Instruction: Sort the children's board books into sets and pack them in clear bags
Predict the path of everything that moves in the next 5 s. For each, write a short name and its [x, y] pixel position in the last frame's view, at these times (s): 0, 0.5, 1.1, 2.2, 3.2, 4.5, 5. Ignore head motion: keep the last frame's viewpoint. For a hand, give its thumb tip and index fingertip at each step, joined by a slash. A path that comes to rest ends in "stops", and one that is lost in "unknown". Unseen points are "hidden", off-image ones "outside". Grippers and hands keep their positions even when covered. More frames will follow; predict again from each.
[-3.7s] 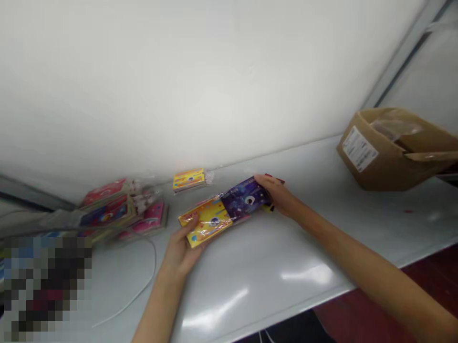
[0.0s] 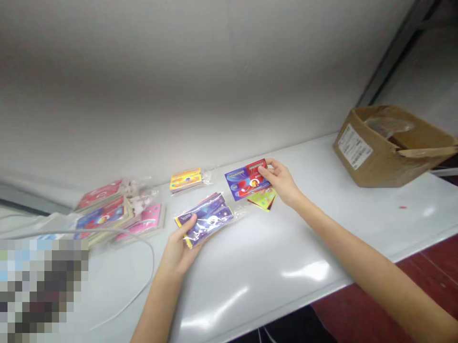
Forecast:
red and blue board book: [248, 179] [244, 184] [242, 193] [214, 218] stops
lime green board book: [263, 198] [263, 198] [263, 198] [263, 198] [261, 196] [263, 180] [257, 190]
right hand: [258, 168]/[260, 168] [254, 173]/[255, 174] [251, 177]/[248, 181] [239, 200]/[231, 201] [258, 181]/[254, 179] [270, 167]/[269, 169] [260, 173]/[259, 175]

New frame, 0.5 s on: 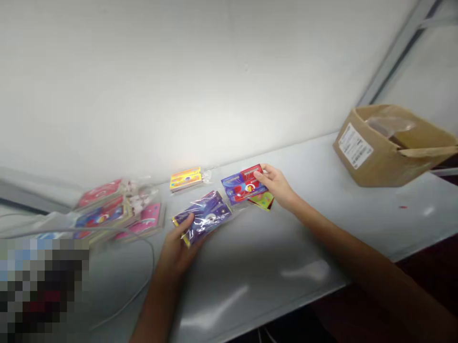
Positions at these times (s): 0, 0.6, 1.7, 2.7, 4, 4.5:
red and blue board book: [244, 184] [242, 192] [214, 218] stops
lime green board book: [263, 199] [263, 199] [263, 199] [260, 195] [263, 180] [257, 189]
left hand: [196, 216]/[198, 209] [197, 217]/[199, 206] [203, 218]/[208, 210] stops
right hand: [254, 172]/[254, 173] [250, 177]/[248, 180] [239, 199]/[231, 200] [258, 180]/[253, 179] [270, 166]/[269, 169] [260, 172]/[259, 175]

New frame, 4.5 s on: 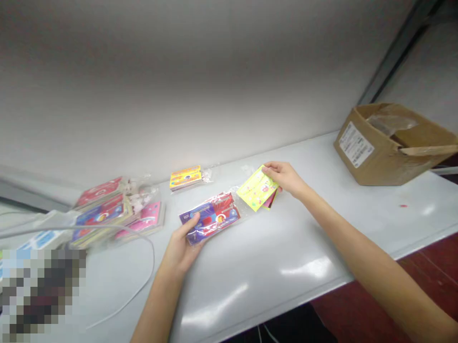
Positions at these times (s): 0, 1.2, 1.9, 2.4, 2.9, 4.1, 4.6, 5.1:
red and blue board book: [213, 216] [199, 225] hidden hidden hidden hidden hidden hidden
lime green board book: [258, 188] [229, 203] [211, 214] stops
pink board book: [270, 199] [270, 199] [270, 199] [262, 190] [262, 192] [263, 194] [267, 174] [263, 182]
left hand: [202, 216]/[207, 211] [197, 214]/[202, 207] [196, 213]/[201, 204] [194, 213]/[200, 204] [195, 213]/[200, 203] [196, 213]/[202, 204] stops
right hand: [260, 171]/[259, 173] [241, 187]/[234, 188] [241, 193]/[233, 194] [260, 185]/[263, 172] [262, 188]/[260, 178] [263, 183]/[258, 174] [274, 162]/[271, 158] [270, 167]/[269, 165]

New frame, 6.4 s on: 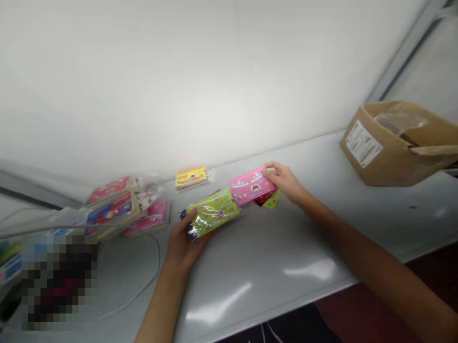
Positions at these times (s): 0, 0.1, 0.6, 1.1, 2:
pink board book: [252, 186] [253, 188] [254, 185] [251, 188] [216, 214]
right hand: [260, 173]/[263, 171] [260, 174]/[262, 171] [263, 171]/[264, 170] [262, 171]/[263, 172] [246, 203]/[237, 204]

